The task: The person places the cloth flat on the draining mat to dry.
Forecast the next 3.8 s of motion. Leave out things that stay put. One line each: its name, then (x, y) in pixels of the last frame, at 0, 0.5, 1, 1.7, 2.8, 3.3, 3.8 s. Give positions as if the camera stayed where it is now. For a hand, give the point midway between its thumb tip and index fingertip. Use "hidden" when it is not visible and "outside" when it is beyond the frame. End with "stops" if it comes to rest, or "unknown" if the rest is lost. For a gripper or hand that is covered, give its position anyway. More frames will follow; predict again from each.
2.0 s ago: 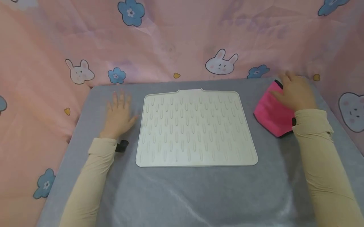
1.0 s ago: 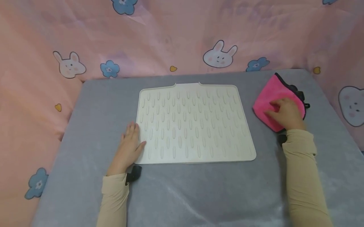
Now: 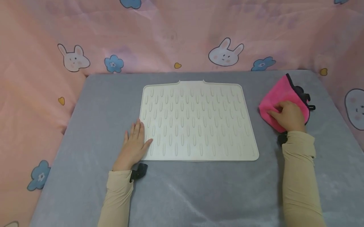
pink cloth with black trim: (284, 103) (284, 103) (273, 103) (258, 103) (225, 97) (214, 96) (207, 98)
right hand: (276, 109) (280, 106) (278, 97) (268, 93) (239, 85) (227, 84) (220, 87)

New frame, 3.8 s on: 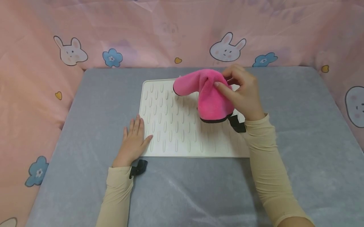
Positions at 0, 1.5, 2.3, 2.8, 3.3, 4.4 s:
pink cloth with black trim: (209, 94) (200, 113) (202, 113) (203, 114) (202, 114) (195, 116)
right hand: (222, 83) (212, 114) (225, 100) (229, 109) (222, 111) (222, 108)

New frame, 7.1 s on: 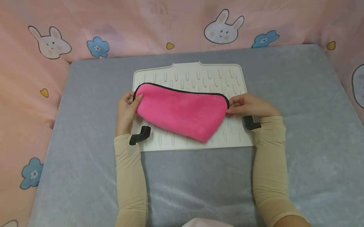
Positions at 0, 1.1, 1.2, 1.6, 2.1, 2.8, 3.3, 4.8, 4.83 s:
pink cloth with black trim: (183, 112) (186, 91) (188, 91) stops
left hand: (147, 96) (152, 81) (152, 79) (155, 85) (153, 80) (154, 96) (159, 102) (150, 102) (151, 103)
right hand: (231, 112) (233, 79) (233, 77) (230, 81) (230, 76) (233, 95) (232, 101) (239, 97) (240, 98)

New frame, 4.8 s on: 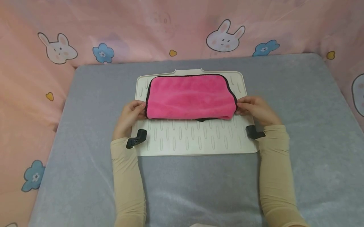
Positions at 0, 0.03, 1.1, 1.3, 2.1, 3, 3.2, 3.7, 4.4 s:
left hand: (153, 106) (153, 108) (153, 111) (153, 111) (153, 110) (150, 107) (150, 107) (150, 106) (165, 115)
right hand: (240, 104) (241, 105) (240, 104) (240, 103) (233, 112) (233, 98) (234, 96) (233, 103) (237, 109)

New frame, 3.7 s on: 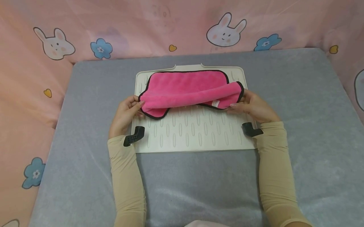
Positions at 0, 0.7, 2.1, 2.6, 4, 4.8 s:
pink cloth with black trim: (190, 92) (191, 95) (191, 108) stops
left hand: (149, 103) (165, 112) (158, 126) (156, 106) (154, 91) (154, 130)
right hand: (234, 99) (237, 105) (238, 131) (240, 102) (233, 85) (241, 132)

